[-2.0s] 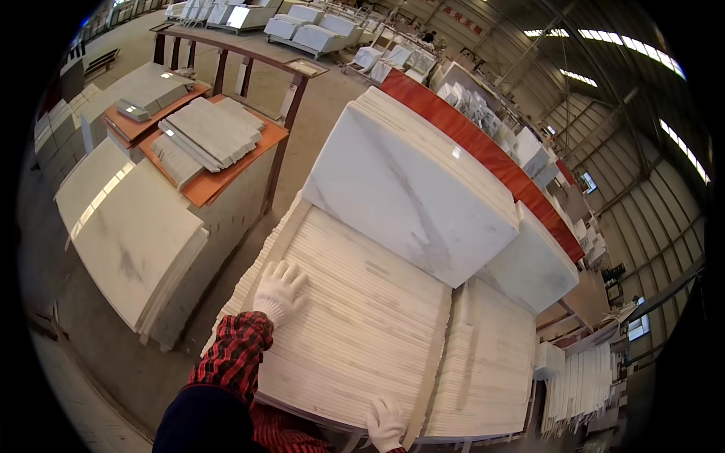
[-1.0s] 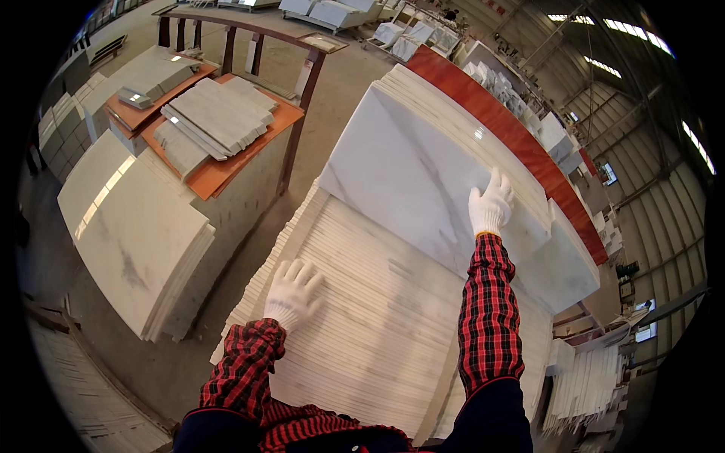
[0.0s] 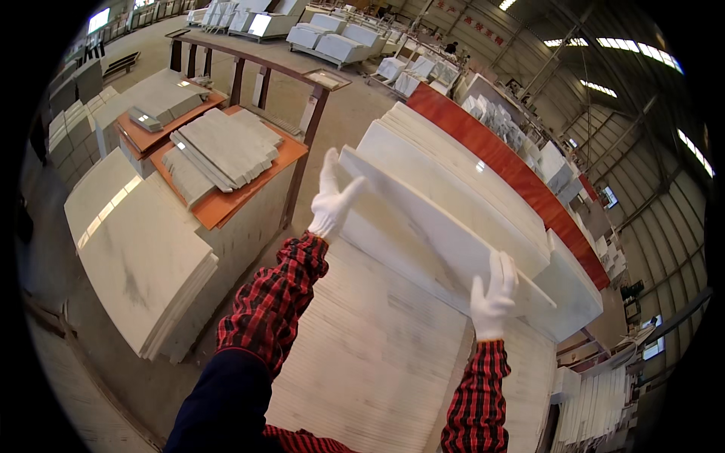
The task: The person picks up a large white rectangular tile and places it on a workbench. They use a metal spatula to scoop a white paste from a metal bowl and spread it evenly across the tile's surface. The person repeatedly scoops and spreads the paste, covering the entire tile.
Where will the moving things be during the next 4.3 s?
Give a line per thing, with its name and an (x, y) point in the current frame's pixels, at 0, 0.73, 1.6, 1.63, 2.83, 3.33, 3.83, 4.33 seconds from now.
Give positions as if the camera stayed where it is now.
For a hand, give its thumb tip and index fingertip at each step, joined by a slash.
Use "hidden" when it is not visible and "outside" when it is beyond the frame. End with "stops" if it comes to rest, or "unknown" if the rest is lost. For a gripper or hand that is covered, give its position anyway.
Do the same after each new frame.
large white marble tile: (428, 240) (407, 299) outside outside hidden hidden hidden hidden
left hand: (363, 181)/(328, 153) (323, 242)/(303, 225) (369, 367)/(376, 349) (377, 382)/(385, 364) unknown
right hand: (480, 281)/(496, 256) (519, 351)/(515, 352) unknown

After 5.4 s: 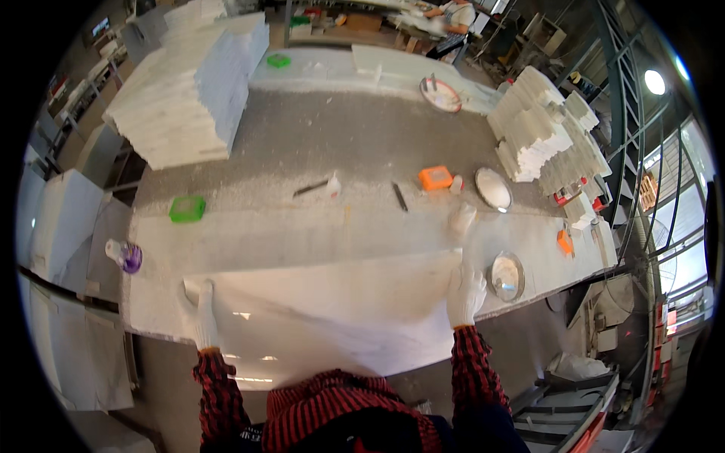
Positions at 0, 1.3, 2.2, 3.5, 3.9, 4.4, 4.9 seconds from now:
large white marble tile: (334, 317) (326, 326) (328, 300) (330, 293) stops
white glove used as a wiping rag: (462, 219) (462, 219) (462, 219) (471, 213) (440, 242) (427, 331) (204, 372)
left hand: (206, 282)/(182, 279) (189, 371)/(204, 358) (189, 329)/(200, 326) (277, 384)/(267, 370) (277, 366)/(293, 365) (283, 368)/(294, 366) (195, 386)/(211, 372)
right hand: (455, 272)/(466, 258) (470, 329)/(460, 342) (468, 310)/(461, 325) (462, 211)/(463, 206) (446, 249)/(435, 234) (431, 348)/(423, 330) (226, 384)/(211, 374)

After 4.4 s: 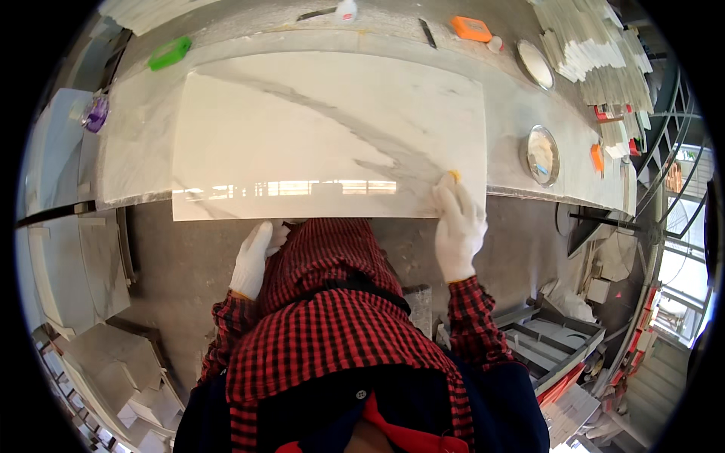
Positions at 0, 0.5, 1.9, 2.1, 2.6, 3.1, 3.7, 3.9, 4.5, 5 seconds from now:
white glove used as a wiping rag: (446, 187) (172, 233) (196, 83) (190, 155) (257, 180) (445, 24) stops
left hand: (264, 222)/(280, 222) (167, 257)/(186, 237) (181, 254)/(194, 238) (168, 256)/(179, 241) (151, 239)/(157, 226) (176, 217)/(159, 211) (229, 182)/(211, 162) (233, 179)/(216, 159) (232, 179)/(216, 159) (384, 234)/(382, 194)
right hand: (448, 212)/(442, 186) (195, 247)/(180, 236) (197, 98)/(190, 90) (201, 176)/(192, 168) (256, 189)/(244, 182) (431, 49)/(438, 34) (435, 97)/(448, 73) (451, 143)/(465, 119) (473, 240)/(474, 233) (482, 209)/(456, 226)

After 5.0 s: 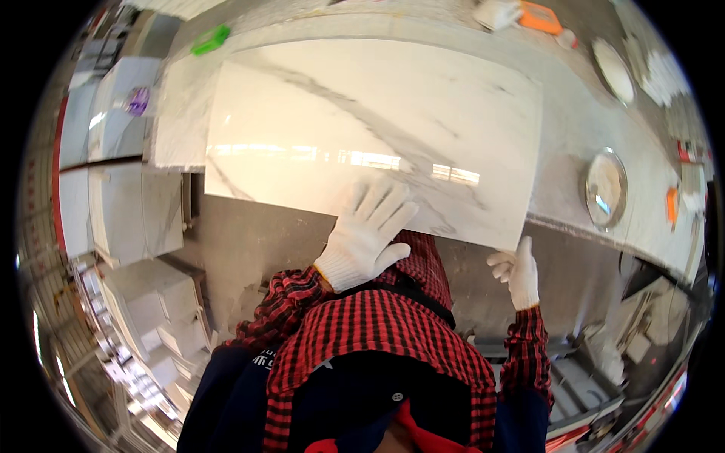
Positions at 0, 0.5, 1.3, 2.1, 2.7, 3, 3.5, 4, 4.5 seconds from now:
large white marble tile: (374, 136) (366, 131) (367, 157) (384, 150) (382, 153) (383, 151) (390, 156) (382, 147) (389, 140)
left hand: (397, 244)/(402, 202) (195, 203)/(205, 208) (218, 207)/(235, 199) (227, 198)/(242, 189) (228, 199)/(243, 190) (228, 198)/(245, 189) (222, 197)/(242, 191) (221, 195)/(240, 188) (230, 193)/(250, 185)
right hand: (526, 237)/(495, 248) (529, 221)/(505, 224) (533, 259)/(523, 252) (528, 254)/(514, 240) (525, 250)/(514, 238) (522, 251)/(511, 236) (502, 267)/(482, 248) (507, 273)/(486, 249) (536, 219)/(526, 217)

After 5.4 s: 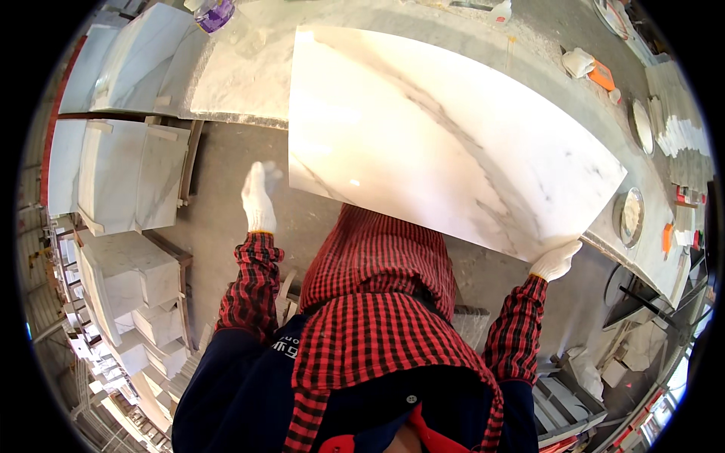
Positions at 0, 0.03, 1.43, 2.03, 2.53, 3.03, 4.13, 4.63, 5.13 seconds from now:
large white marble tile: (442, 142) (443, 142) (472, 80) (478, 59) (483, 56) (494, 49) (490, 46) (499, 63) (508, 98)
left hand: (254, 164)/(268, 164) (251, 157)/(262, 154) (198, 4)/(212, 4) (190, 1)/outside (187, 3)/(194, 0) outside outside (167, 14)/outside (131, 55)/(151, 31)
right hand: (579, 242)/(563, 242) (579, 242)/(563, 243) (600, 188)/(573, 186) (596, 165)/(575, 162) (599, 170)/(583, 161) (631, 128)/(626, 121) (625, 127)/(629, 123) (645, 161)/(631, 140) (646, 200)/(632, 171)

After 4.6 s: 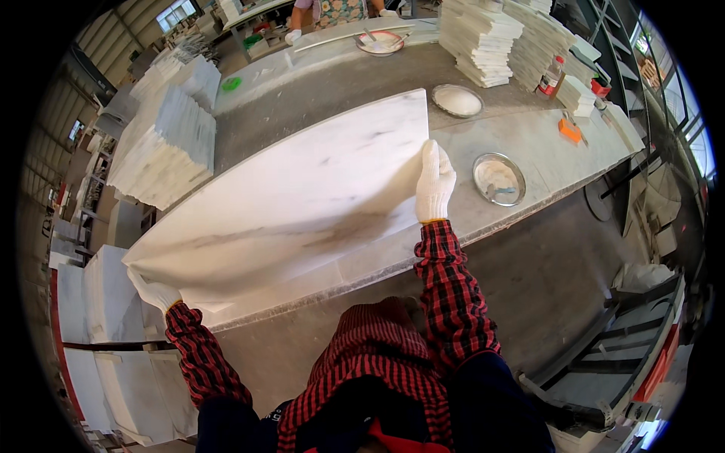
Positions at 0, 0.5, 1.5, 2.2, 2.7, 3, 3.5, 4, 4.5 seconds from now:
large white marble tile: (294, 210) (300, 232) (316, 249) (291, 227) (318, 247) (345, 256) (349, 259) (356, 239) (354, 251)
left hand: (132, 270)/(135, 256) (126, 300)/(128, 282) (131, 325)/(138, 301) (124, 294)/(132, 282) (152, 276)/(161, 272) (184, 279)/(188, 278) (194, 287)/(194, 290) (369, 212)/(357, 175) (371, 209)/(360, 174)
right hand: (433, 144)/(422, 142) (461, 163)/(440, 159) (479, 176)/(455, 165) (454, 154)/(441, 147) (454, 192)/(443, 196) (457, 207)/(448, 219) (444, 212)/(448, 219) (490, 210)/(489, 203) (514, 204)/(520, 191)

